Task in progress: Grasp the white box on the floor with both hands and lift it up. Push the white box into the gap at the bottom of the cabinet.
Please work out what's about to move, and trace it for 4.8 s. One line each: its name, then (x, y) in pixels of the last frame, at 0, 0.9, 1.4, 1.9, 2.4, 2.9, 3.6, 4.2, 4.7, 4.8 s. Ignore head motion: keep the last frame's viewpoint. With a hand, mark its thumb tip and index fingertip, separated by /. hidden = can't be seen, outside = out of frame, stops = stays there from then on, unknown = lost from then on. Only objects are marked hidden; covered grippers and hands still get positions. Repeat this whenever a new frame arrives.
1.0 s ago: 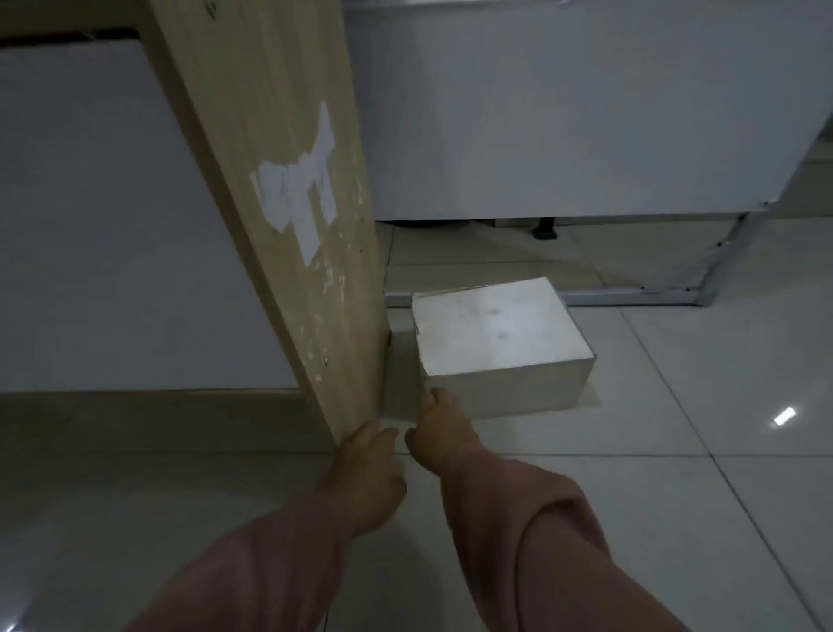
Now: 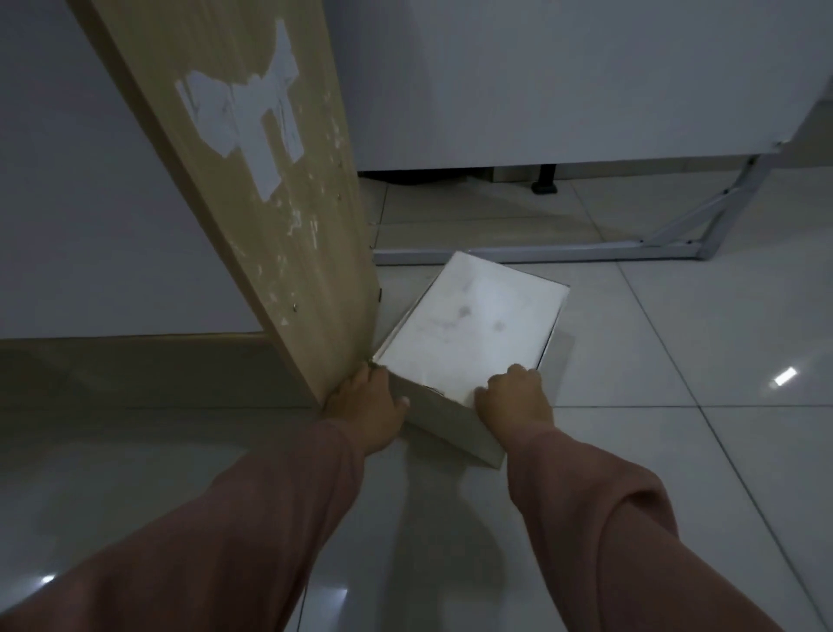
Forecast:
white cardboard box: (471, 339) (447, 353) (435, 399) (409, 496) (422, 506) (406, 533) outside (146, 556) (132, 558) (150, 540)
left hand: (408, 392)/(382, 359) (386, 415)/(376, 410) (368, 473)/(366, 462) (305, 606)/(321, 566) (333, 526)/(366, 552) (311, 550)/(345, 539) outside (51, 571)/(90, 583) outside outside
right hand: (493, 394)/(486, 384) (526, 393)/(530, 357) (527, 451)/(531, 409) (519, 586)/(523, 524) (551, 628)/(508, 562) (518, 630)/(501, 607) outside (258, 562)/(268, 562) outside outside/(181, 617)

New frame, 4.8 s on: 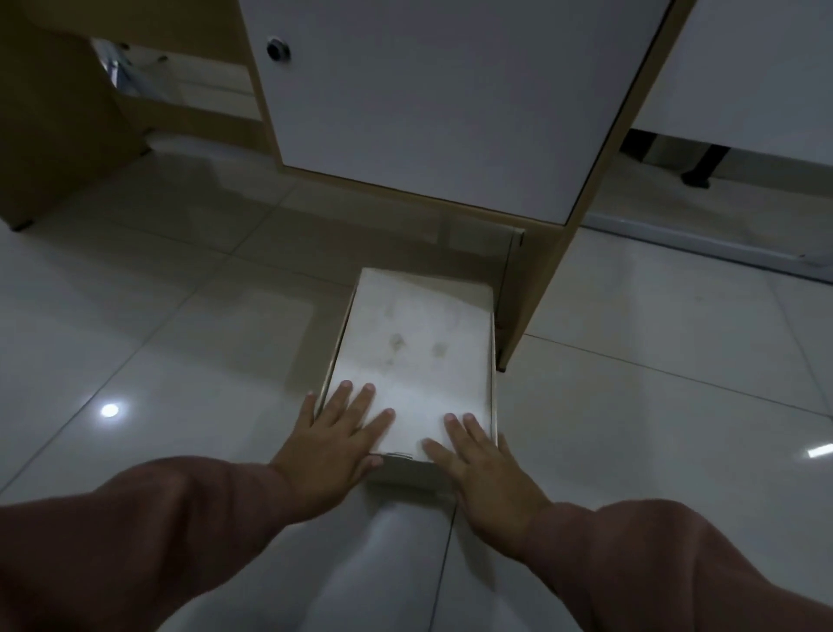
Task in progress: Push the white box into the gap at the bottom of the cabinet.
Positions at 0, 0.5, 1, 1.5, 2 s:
white cardboard box: (416, 365) (443, 308) (455, 278) (464, 258) (465, 256)
left hand: (375, 445)/(364, 435) (395, 393)/(426, 340) (408, 385)/(425, 322) (436, 354)/(438, 295) (446, 340)/(445, 281)
right hand: (456, 469)/(426, 428) (473, 417)/(461, 357) (471, 385)/(466, 330) (473, 351)/(473, 303) (478, 338)/(478, 291)

